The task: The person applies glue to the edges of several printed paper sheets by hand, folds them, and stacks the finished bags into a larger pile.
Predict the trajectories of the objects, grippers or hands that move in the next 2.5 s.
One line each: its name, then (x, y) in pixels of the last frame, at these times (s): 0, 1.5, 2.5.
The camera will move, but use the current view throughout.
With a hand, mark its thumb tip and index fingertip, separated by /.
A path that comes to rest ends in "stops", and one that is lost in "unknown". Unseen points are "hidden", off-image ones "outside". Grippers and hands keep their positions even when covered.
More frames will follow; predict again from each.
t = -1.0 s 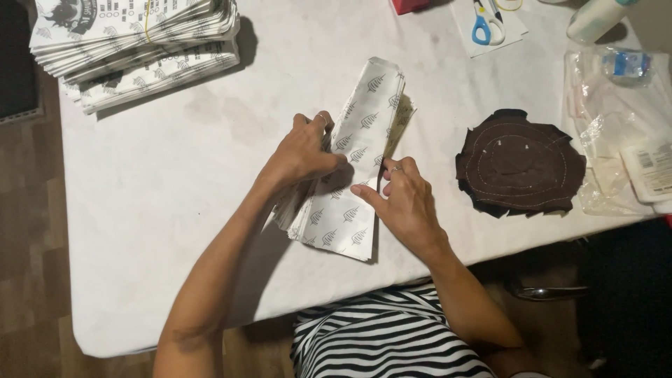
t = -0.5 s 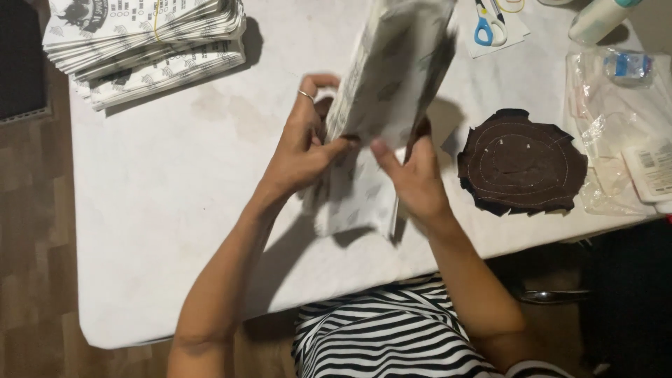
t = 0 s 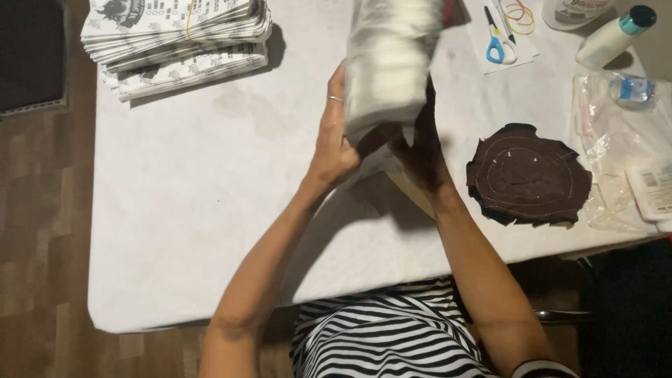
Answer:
stack of white printed paper bags: (388, 79) (397, 94) (406, 101)
left hand: (391, 131)/(349, 58) (397, 143)/(366, 112) (373, 116)/(370, 92)
right hand: (390, 127)/(422, 72) (405, 137)/(424, 99) (410, 119)/(415, 97)

